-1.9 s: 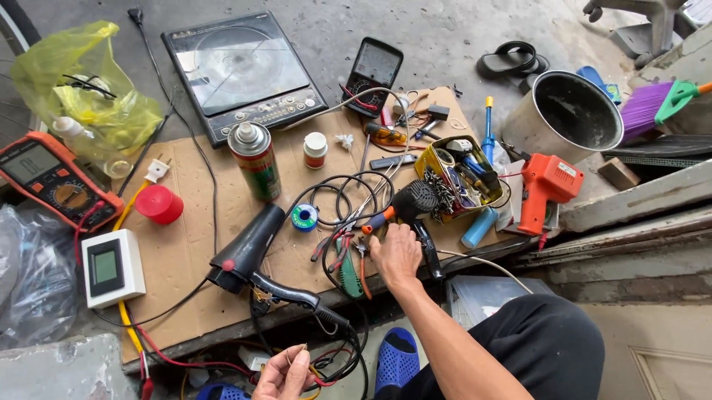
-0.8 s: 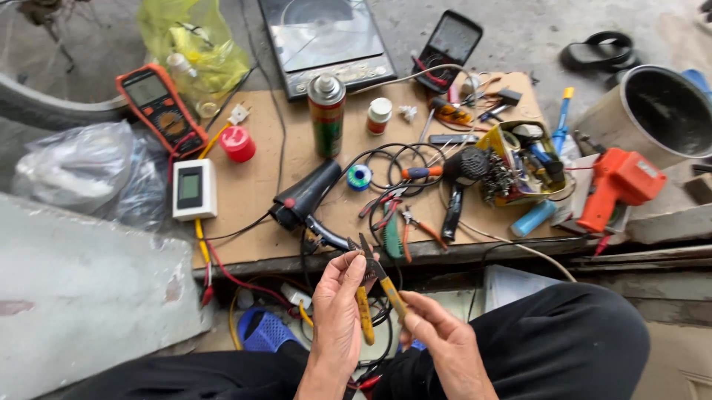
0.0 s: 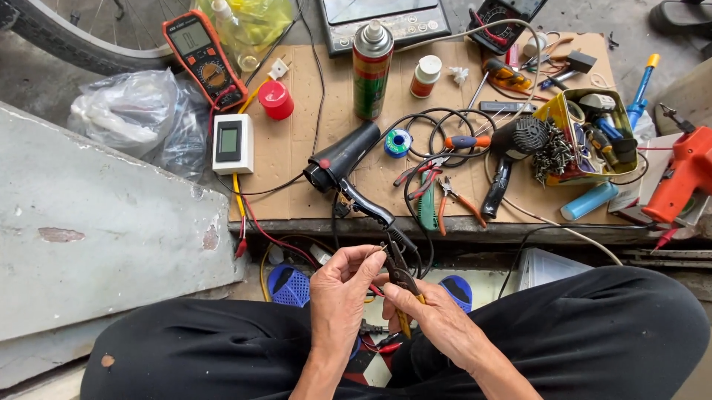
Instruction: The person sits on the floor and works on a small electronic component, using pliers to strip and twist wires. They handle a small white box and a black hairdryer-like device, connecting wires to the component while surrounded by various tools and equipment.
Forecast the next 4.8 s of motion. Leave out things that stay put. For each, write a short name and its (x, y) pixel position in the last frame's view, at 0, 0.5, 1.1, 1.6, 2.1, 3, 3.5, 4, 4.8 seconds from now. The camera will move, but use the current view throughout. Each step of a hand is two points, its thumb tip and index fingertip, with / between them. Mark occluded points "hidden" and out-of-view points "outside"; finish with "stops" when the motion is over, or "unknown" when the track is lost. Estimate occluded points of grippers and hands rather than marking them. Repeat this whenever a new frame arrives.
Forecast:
yellow-handled wire stripper pliers: (404, 283) (403, 282) (406, 286) (407, 281) (413, 277) (504, 223) (437, 259) (433, 261) (427, 263)
small electronic component with wire leads: (380, 249) (379, 254) (378, 255) (379, 259) (384, 260) (381, 280) (394, 271) (393, 274) (386, 270)
left hand: (382, 255)/(382, 251) (382, 259)/(382, 256) (381, 260)/(381, 256) (383, 263)/(381, 258) (385, 264)/(385, 260) (384, 279)/(385, 282) (392, 275)/(394, 275) (392, 281)/(391, 277) (385, 276)/(385, 276)
right hand: (384, 287)/(389, 320) (385, 286)/(371, 295) (386, 286)/(374, 276) (397, 281)/(405, 265) (424, 273)/(421, 257) (475, 224)/(470, 247) (409, 265)/(396, 268) (402, 267)/(397, 277) (396, 272)/(387, 276)

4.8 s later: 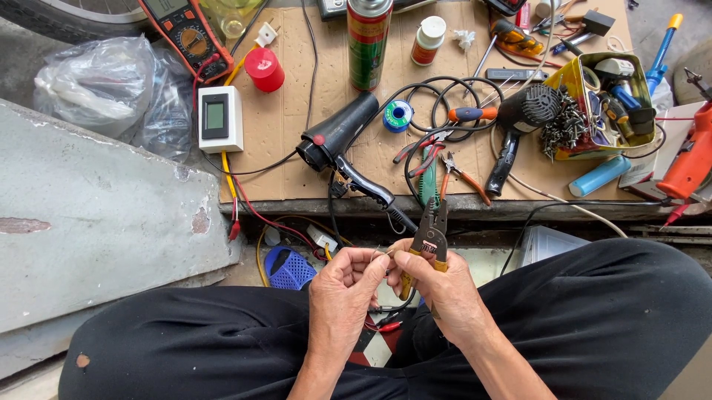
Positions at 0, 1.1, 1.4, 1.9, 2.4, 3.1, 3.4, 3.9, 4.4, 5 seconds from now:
yellow-handled wire stripper pliers: (429, 244) (423, 238) (404, 265) (408, 251) (400, 185) (382, 185) stops
small electronic component with wire leads: (386, 253) (377, 250) (362, 240) (357, 238) (350, 203) (351, 195) stops
left hand: (385, 259)/(385, 258) (374, 255)/(374, 254) (361, 247)/(364, 245) (357, 244)/(359, 243) (350, 201)/(348, 204) (346, 197)/(346, 200) stops
right hand: (397, 255)/(387, 259) (391, 245)/(387, 252) (391, 272)/(383, 262) (396, 260)/(386, 270) (384, 197)/(382, 192) (366, 193)/(362, 191) stops

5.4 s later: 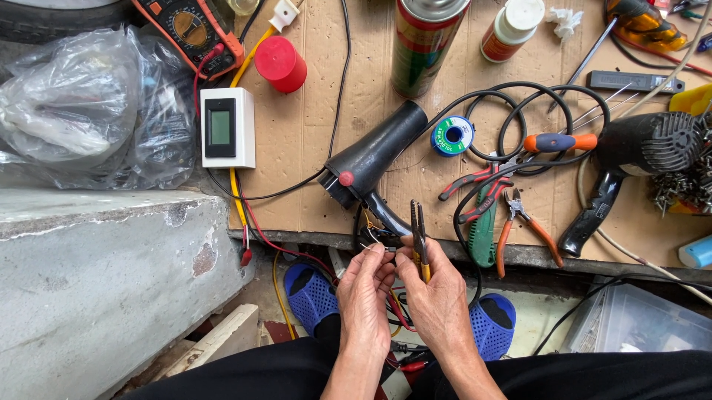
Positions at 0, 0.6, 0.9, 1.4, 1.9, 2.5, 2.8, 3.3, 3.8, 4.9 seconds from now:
yellow-handled wire stripper pliers: (421, 244) (421, 245) (428, 244) (424, 244) (417, 233) (391, 207) (389, 208) (412, 205) (430, 247) (435, 242)
small electronic component with wire leads: (384, 248) (387, 247) (392, 248) (389, 248) (373, 248) (356, 234) (357, 233) (357, 233) (385, 248) (388, 245)
left hand: (379, 248)/(379, 247) (382, 248)/(384, 246) (386, 249)/(389, 249) (383, 247)/(386, 249) (365, 250)/(370, 250) (351, 238)/(357, 236) (351, 237)/(357, 235) (351, 238)/(357, 235) (382, 246)/(383, 247) (382, 245)/(383, 246)
right hand: (402, 256)/(398, 244) (405, 257)/(402, 241) (409, 257)/(407, 241) (405, 257)/(403, 242) (407, 240)/(410, 222) (376, 224)/(391, 211) (373, 224)/(390, 212) (394, 216)/(400, 209) (412, 257)/(411, 243) (416, 252)/(415, 240)

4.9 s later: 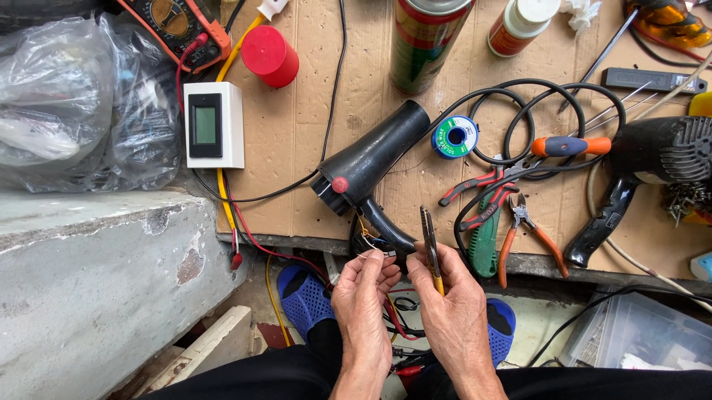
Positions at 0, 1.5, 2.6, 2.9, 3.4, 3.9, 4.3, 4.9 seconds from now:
yellow-handled wire stripper pliers: (432, 253) (430, 254) outside outside (600, 221) (614, 206) stops
orange-handled side cutters: (525, 228) (525, 228) (525, 228) (525, 228) (525, 228) (535, 229) outside outside
small electronic component with wire leads: (383, 252) (382, 251) (368, 370) (376, 370) (387, 342) (381, 366) (379, 367) (376, 383)
left hand: (376, 253)/(377, 253) (375, 253)/(377, 252) (370, 382)/(374, 378) (374, 381)/(377, 377) (388, 350)/(390, 347) (382, 374)/(385, 372) (379, 382)/(383, 377) (374, 391)/(377, 387)
right hand: (412, 263)/(411, 248) (411, 264)/(410, 248) outside outside (587, 249)/(620, 239) (525, 241)/(541, 232) outside/(446, 392) outside/(391, 378)

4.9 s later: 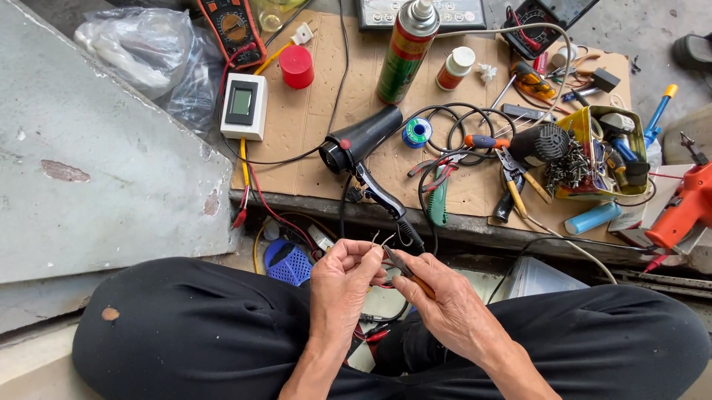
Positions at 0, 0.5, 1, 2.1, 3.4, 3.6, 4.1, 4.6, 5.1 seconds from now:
orange-handled side cutters: (409, 274) (413, 276) (422, 278) (537, 261) (576, 346) (571, 347) (578, 351) (559, 315) (534, 268)
small electronic component with wire leads: (379, 246) (385, 249) (392, 255) hidden (576, 245) (567, 248) (550, 260) (467, 212) (426, 208)
left hand: (379, 248)/(379, 251) (384, 254)/(384, 259) (395, 261)/(392, 249) (435, 210)/(438, 213) (575, 253)/(568, 249) (567, 258)/(558, 254) (549, 275)/(540, 260) (467, 228)/(461, 215) (418, 211)/(418, 204)
right hand: (398, 282)/(388, 249) (403, 284)/(395, 253) (407, 283)/(406, 268) (476, 250)/(477, 235) (550, 332)/(546, 324) (537, 326)/(538, 325) (532, 338)/(526, 339) (536, 374)/(529, 382) (507, 237)/(513, 252)

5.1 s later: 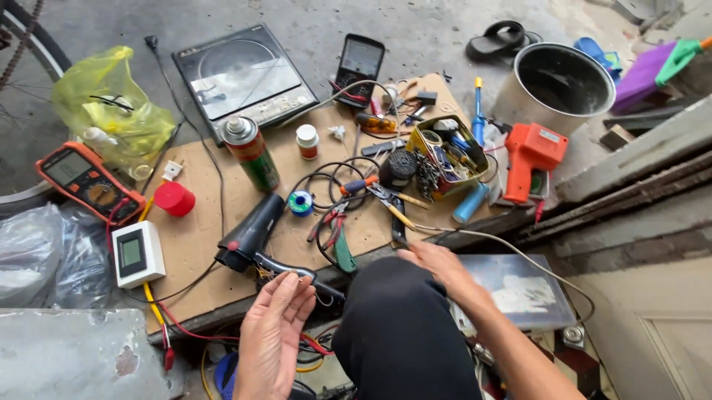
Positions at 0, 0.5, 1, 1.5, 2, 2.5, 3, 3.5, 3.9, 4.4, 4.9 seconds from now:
yellow-handled wire stripper pliers: (393, 202) (392, 202) (443, 176) (323, 259) (311, 265) (311, 264) (311, 270) (307, 272) (308, 272) (311, 276) (315, 276)
orange-handled side cutters: (400, 279) (329, 249) stops
small electronic component with wire leads: (298, 274) (283, 260) (283, 270) (268, 290) (276, 295) (276, 296) (275, 300) stops
left hand: (290, 281)/(292, 274) (277, 263)/(280, 260) (275, 272)/(279, 267) (256, 291)/(263, 284) (265, 300)/(272, 293) (275, 306)/(280, 295) (266, 306)/(276, 297) stops
right hand: (401, 256)/(415, 266) (390, 215)/(406, 196) (436, 184)/(428, 186) (300, 291)/(298, 271) (282, 300)/(287, 276) (284, 298)/(288, 278) (286, 303)/(287, 281) (282, 306)/(284, 283) (283, 308)/(284, 283) (285, 309)/(287, 286) (288, 307)/(289, 287)

